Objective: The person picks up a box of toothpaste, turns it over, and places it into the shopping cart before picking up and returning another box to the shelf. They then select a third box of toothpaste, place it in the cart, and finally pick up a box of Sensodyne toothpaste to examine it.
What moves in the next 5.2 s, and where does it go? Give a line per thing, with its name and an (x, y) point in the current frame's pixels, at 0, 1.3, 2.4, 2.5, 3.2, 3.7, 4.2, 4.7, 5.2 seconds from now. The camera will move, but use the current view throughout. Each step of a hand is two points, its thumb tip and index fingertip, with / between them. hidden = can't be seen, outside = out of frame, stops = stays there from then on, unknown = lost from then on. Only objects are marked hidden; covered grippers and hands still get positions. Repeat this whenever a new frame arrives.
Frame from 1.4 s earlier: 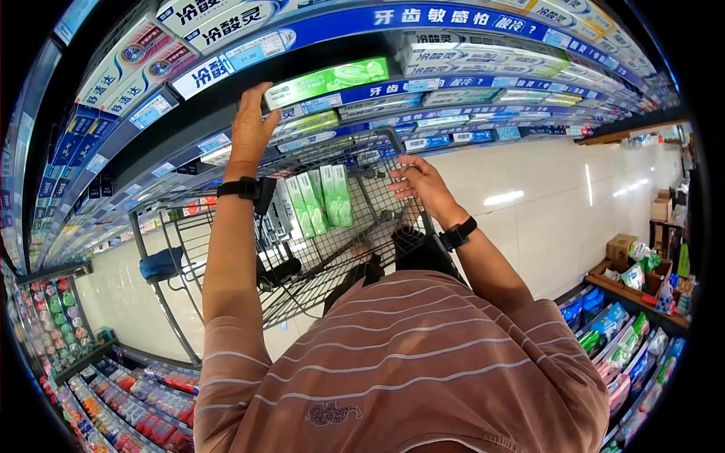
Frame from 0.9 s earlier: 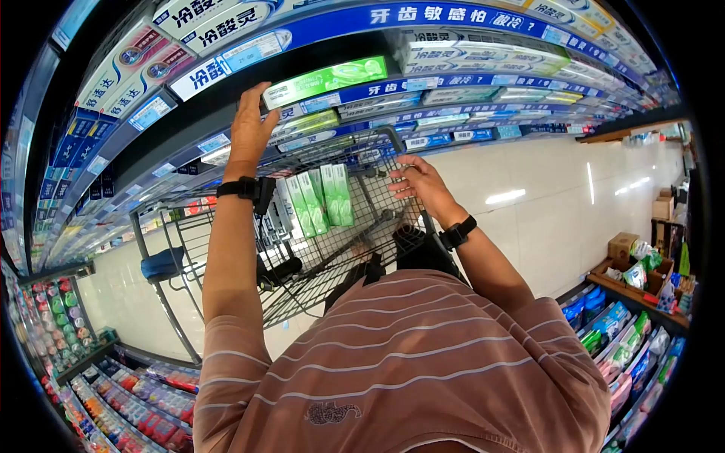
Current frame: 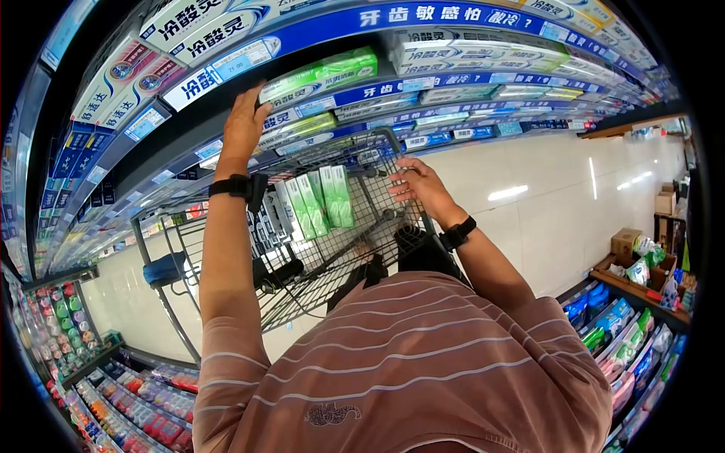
green and white toothpaste box: (342, 196) (342, 196) (342, 196) (342, 194) (348, 192) (347, 192) (321, 203) (325, 195) (330, 228)
left hand: (267, 105)/(264, 82) (276, 101)/(270, 80) (345, 203)/(333, 199) (350, 202)/(336, 202) (356, 204)/(340, 200) (350, 194)/(347, 200) (305, 216)/(303, 208) (316, 218)/(329, 203) (267, 189)/(285, 193)
right hand: (404, 170)/(398, 163) (402, 173)/(397, 166) (369, 181)/(367, 180) (371, 181)/(369, 182) (376, 192)/(372, 192) (377, 181)/(373, 182) (353, 150)/(348, 145) (322, 193)/(322, 182) (324, 217)/(316, 214)

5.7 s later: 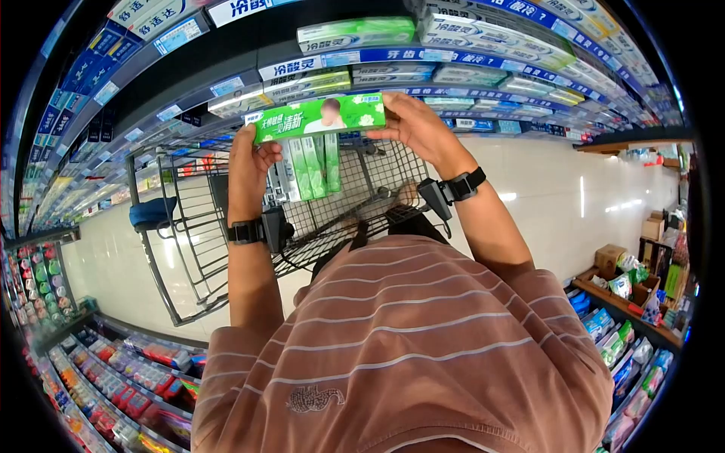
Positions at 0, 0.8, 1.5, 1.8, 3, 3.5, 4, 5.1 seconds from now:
green and white toothpaste box: (317, 118) (340, 125) (380, 150) (378, 170) (343, 198) (346, 188) (353, 183) (387, 168)
metal wire shopping cart: (270, 207) (270, 207) (270, 207) (270, 207) (270, 207) (270, 207) (260, 211) (249, 208)
left hand: (249, 127)/(266, 125) (257, 126)/(296, 142) (330, 166)/(337, 175) (340, 189)/(334, 193) (307, 227)/(312, 222) (320, 249)/(306, 230) (318, 256)/(312, 248) (284, 241)/(282, 247)
right hand: (388, 94)/(372, 101) (404, 95)/(385, 110) (429, 106)/(412, 121) (418, 127)/(408, 137) (362, 163)/(386, 151) (360, 159)/(383, 146) (369, 157)/(383, 145) (413, 141)/(418, 132)

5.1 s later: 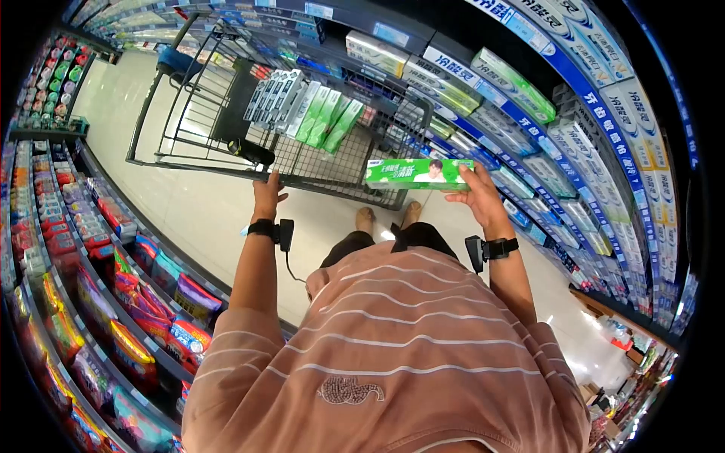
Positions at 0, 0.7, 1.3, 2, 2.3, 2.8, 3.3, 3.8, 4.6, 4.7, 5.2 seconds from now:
green and white toothpaste box: (419, 173) (395, 126) (383, 121) (437, 82) (475, 78) (504, 88) (500, 86) (493, 83) (496, 86) stops
metal wire shopping cart: (270, 122) (245, 96) (239, 93) (287, 68) stops
left hand: (276, 169)/(271, 176) (239, 149)/(241, 148) (232, 143)/(232, 143) (365, 57)/(365, 76) (427, 37)/(427, 55) (458, 34)/(463, 61) (458, 29)/(459, 63) (448, 29)/(448, 55) (459, 47)/(455, 49) (458, 51)/(453, 49) (453, 53)/(450, 50)
right hand: (463, 164)/(469, 164) (445, 117)/(442, 119) (432, 109)/(431, 114) (491, 89)/(476, 88) (528, 96)/(508, 90) (552, 114)/(527, 103) (550, 112)/(521, 109) (545, 110)/(518, 112) (538, 121)/(527, 117) stops

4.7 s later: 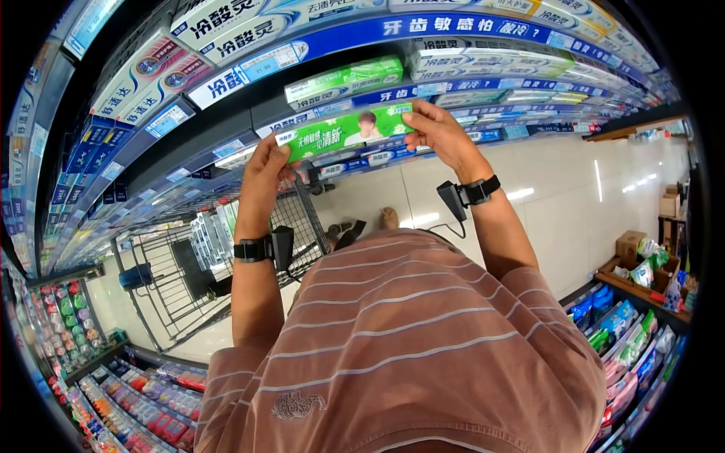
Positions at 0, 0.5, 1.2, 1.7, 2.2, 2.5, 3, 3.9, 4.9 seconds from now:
green and white toothpaste box: (344, 130) (346, 131) (350, 131) (349, 125) (346, 123) (348, 117) (344, 90) (343, 82) (352, 62)
left hand: (285, 146)/(286, 135) (286, 148)/(286, 135) (296, 161)/(284, 128) (293, 159)/(286, 128) (291, 142)/(285, 124) (298, 138)/(287, 116) (297, 114)/(287, 94) (300, 99)/(283, 80) (330, 79)/(301, 69)
right hand: (406, 114)/(398, 110) (408, 114)/(404, 103) (408, 107)/(397, 101) (408, 112)/(398, 93) (403, 113)/(397, 98) (404, 107)/(403, 88) (398, 86)/(401, 68) (391, 82)/(399, 65) (400, 93)/(411, 67)

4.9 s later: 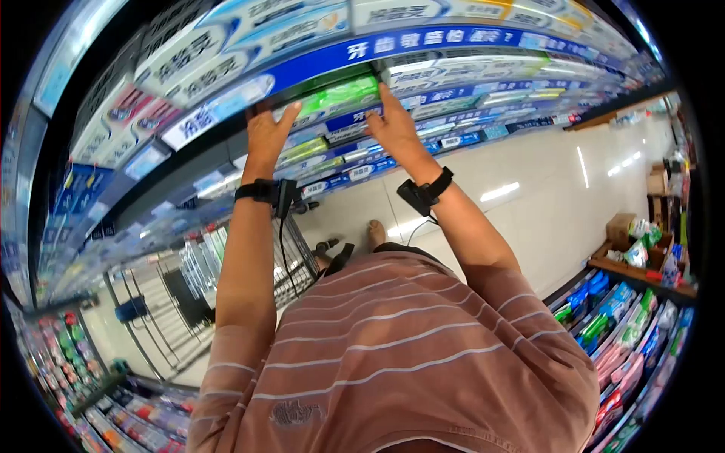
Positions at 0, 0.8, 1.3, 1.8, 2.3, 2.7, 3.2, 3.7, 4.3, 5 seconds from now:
green and white toothpaste box: hidden (228, 249) (228, 249) (229, 249) (233, 248) (229, 251) (217, 262) (243, 232) (285, 189) (304, 185)
left hand: (300, 105)/(271, 96) (239, 267)/(233, 268) (247, 269)/(237, 272) (248, 266)/(237, 271) (253, 267)/(242, 272) (231, 265)/(239, 268) (218, 304)/(230, 291) (180, 248)/(206, 228) (216, 205)/(236, 207) (227, 205)/(260, 200)
right hand: (371, 113)/(380, 85) (300, 208)/(294, 203) (279, 241)/(277, 237) (283, 254)/(284, 252) (296, 255)/(296, 253) (294, 248)/(292, 246) (245, 256)/(246, 248) (249, 233)/(243, 228) (343, 156)/(326, 163) (367, 143)/(348, 165)

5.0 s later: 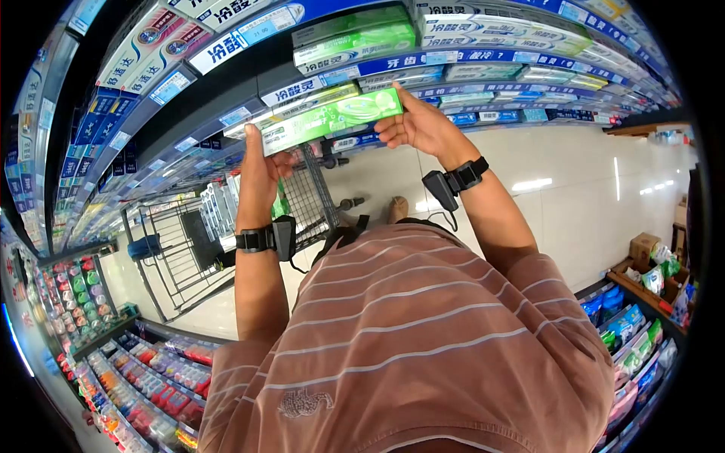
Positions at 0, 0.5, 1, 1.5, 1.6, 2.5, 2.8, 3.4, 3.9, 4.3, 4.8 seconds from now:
green and white toothpaste box: (331, 120) (333, 116) (335, 121) (347, 119) (346, 118) (347, 120) (351, 110) (358, 82) (357, 55) (356, 53) (355, 47)
left hand: (248, 127)/(283, 128) (256, 115)/(291, 132) (258, 118)/(292, 138) (275, 122)/(296, 131) (274, 123)/(294, 132) (282, 129)/(288, 119) (290, 133)/(285, 109) (295, 100)/(295, 86) (305, 76)/(303, 69) (308, 70)/(309, 68) (309, 58)/(308, 60)
right hand: (399, 84)/(378, 105) (404, 85)/(383, 112) (404, 86)/(379, 102) (416, 80)/(392, 106) (411, 83)/(392, 112) (413, 96)/(401, 94) (414, 101)/(404, 83) (422, 73)/(418, 64) (415, 49)/(413, 45) (410, 45)/(409, 38) (405, 45)/(404, 40)

